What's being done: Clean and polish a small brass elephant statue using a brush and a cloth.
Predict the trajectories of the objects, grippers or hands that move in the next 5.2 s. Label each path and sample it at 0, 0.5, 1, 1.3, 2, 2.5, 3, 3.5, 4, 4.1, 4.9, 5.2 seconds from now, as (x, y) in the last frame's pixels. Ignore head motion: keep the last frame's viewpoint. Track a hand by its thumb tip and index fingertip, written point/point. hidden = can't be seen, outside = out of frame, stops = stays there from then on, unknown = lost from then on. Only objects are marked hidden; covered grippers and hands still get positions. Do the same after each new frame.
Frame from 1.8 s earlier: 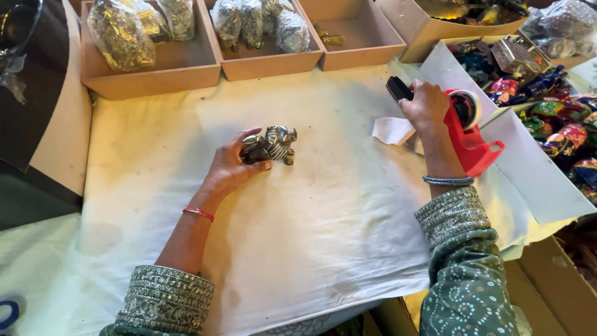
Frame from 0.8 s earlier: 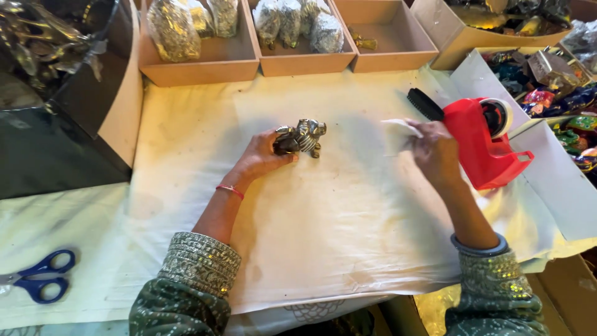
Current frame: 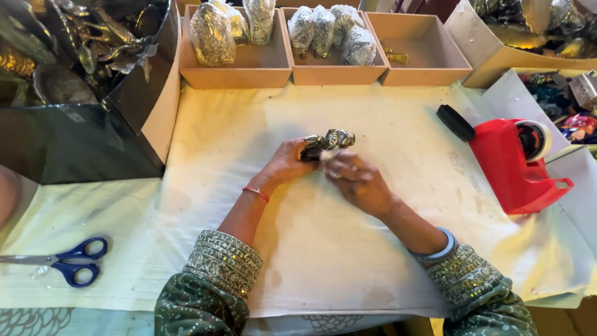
small brass animal statue: (326, 144) (321, 147) (325, 149) (308, 151) (318, 149) (323, 137) (316, 135) (316, 134) (315, 137) (317, 136) (316, 132) (308, 138)
small white cloth: (330, 162) (343, 129) (343, 136) (331, 132) (337, 139) (348, 126) (339, 127) (342, 124) (347, 124) (353, 117) (321, 144) (325, 125)
left hand: (322, 165)/(321, 147) (323, 167)/(323, 145) (324, 167)/(323, 148) (321, 166)/(315, 154) (324, 164)/(321, 148) (324, 156)/(318, 139) (322, 153)/(313, 142) (319, 153)/(315, 141) (316, 155)/(310, 145) (318, 155)/(313, 144) (312, 149)/(311, 129) (314, 149)/(311, 136)
right hand: (337, 179)/(325, 173) (338, 144)/(333, 128) (341, 130)/(336, 127) (325, 158)/(314, 145) (334, 150)/(336, 129) (348, 127)/(347, 121) (343, 148)/(337, 125) (348, 145)/(338, 119) (345, 140)/(339, 122) (353, 129)/(351, 115) (327, 155)/(323, 132) (332, 145)/(322, 129)

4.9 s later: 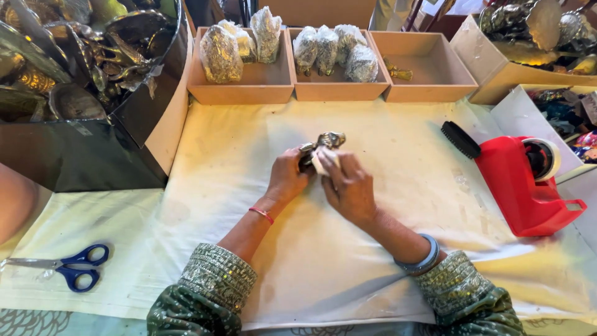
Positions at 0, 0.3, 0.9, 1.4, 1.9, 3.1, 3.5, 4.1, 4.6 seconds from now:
small white cloth: (323, 161) (327, 142) (305, 179) (318, 172) (342, 150) (340, 141) (339, 157) (341, 156) (309, 167)
left hand: (315, 165)/(315, 146) (317, 165)/(315, 152) (302, 147)/(312, 154) (309, 151)/(313, 151) (313, 167)/(311, 152) (324, 177)/(320, 134) (319, 182)/(321, 133) stops
right hand: (329, 172)/(324, 150) (334, 162)/(323, 146) (318, 195)/(302, 186) (331, 182)/(318, 179) (349, 164)/(340, 153) (344, 154)/(333, 144) (333, 169)/(331, 157) (334, 174)/(334, 155) (323, 181)/(311, 165)

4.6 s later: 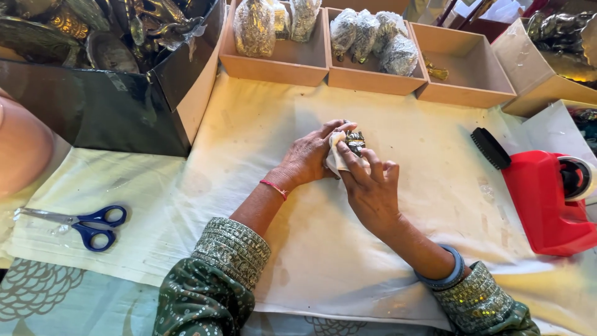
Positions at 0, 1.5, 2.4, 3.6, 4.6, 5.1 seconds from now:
small brass animal statue: (353, 143) (347, 148) (344, 147) (342, 141) (345, 146) (337, 147)
small white cloth: (337, 156) (350, 171) (370, 149) (344, 163) (351, 162) (357, 154)
left hand: (341, 177)/(353, 123) (333, 172)/(351, 124) (344, 166)/(349, 122) (332, 164)/(350, 122) (337, 170)/(351, 118) (344, 148)/(348, 122)
right hand: (349, 173)/(340, 155) (351, 181)/(352, 168) (366, 159)/(364, 142) (347, 182)/(341, 177) (351, 167)/(357, 154) (357, 173)/(354, 153)

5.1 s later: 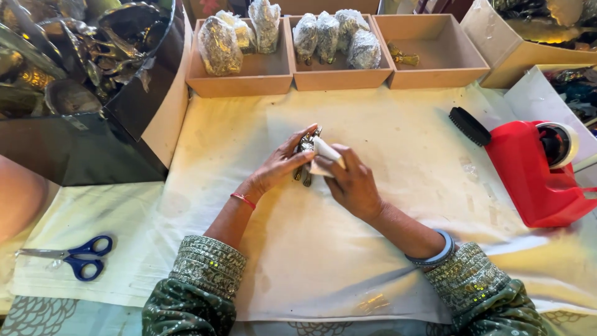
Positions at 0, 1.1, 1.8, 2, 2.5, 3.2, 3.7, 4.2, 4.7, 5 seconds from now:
small brass animal statue: (306, 152) (311, 150) (302, 159) (307, 151) (299, 147) (298, 146) (296, 145) (297, 143) (292, 143) (291, 142)
small white cloth: (325, 157) (322, 159) (307, 138) (331, 133) (326, 136) (318, 153) (315, 151) (326, 149) (308, 145) (306, 149)
left hand: (311, 153)/(315, 126) (311, 147)/(320, 129) (317, 171)/(309, 137) (320, 167)/(309, 136) (298, 135)/(296, 128) (299, 136)/(295, 125) (299, 134)/(296, 125) (288, 125)/(290, 125) stops
right hand: (328, 175)/(320, 156) (327, 168)/(325, 143) (314, 153)/(302, 135) (341, 148)/(332, 130) (338, 155)/(324, 129) (326, 158)/(319, 138) (323, 159)/(314, 137) (334, 160)/(327, 141) (321, 167)/(304, 153) (324, 168)/(307, 157)

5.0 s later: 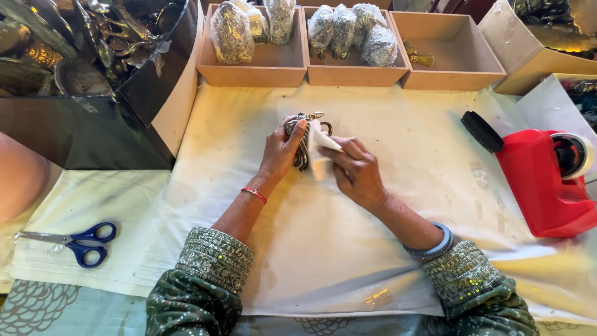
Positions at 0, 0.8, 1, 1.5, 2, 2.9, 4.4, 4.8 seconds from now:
small brass animal statue: (304, 138) (319, 146) (314, 153) (312, 155) (303, 154) (315, 161) (312, 150) (307, 139)
small white cloth: (319, 146) (339, 140) (332, 161) (332, 160) (317, 152) (329, 146) (346, 152) (335, 138)
left hand: (304, 123)/(303, 122) (323, 141)/(321, 132) (313, 136)/(313, 131) (304, 129)/(310, 137) (304, 125)/(307, 138) (311, 130)/(305, 145) (325, 148)/(316, 138) (318, 125)/(310, 124)
right hand: (336, 166)/(320, 154) (341, 149)/(338, 133) (326, 161)/(327, 148) (332, 169)/(333, 155) (325, 172)/(315, 147) (330, 152)/(321, 147) (331, 158)/(347, 151) (335, 162)/(330, 133)

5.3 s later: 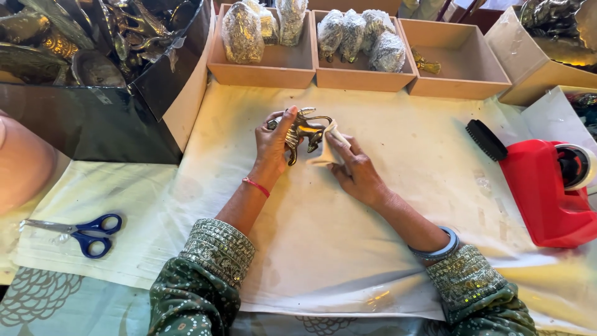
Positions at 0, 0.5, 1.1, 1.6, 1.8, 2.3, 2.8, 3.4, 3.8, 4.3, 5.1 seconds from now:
small brass animal statue: (300, 133) (289, 129) (319, 139) (317, 149) (315, 153) stops
small white cloth: (332, 143) (334, 137) (336, 150) (329, 166) (325, 170) (320, 153) (324, 162) (323, 140) (323, 171) (322, 170) (311, 196)
left hand: (293, 109)/(292, 112) (266, 102)/(271, 107) (307, 116)/(303, 104) (319, 125)/(323, 106) (320, 130)/(326, 112) (309, 119)/(325, 118) (299, 119)/(321, 124) (309, 118)/(320, 139) (325, 130)/(327, 123) (323, 130)/(326, 128) (322, 128)/(326, 130)
right hand: (332, 164)/(327, 131) (338, 157)/(330, 142) (328, 166)/(337, 135) (334, 181)/(317, 168) (335, 182)/(323, 177) (333, 169)/(319, 140) (330, 175)/(327, 145) (328, 157)/(322, 127) (332, 175)/(324, 153) (328, 178)/(324, 152) (321, 196)/(309, 181)

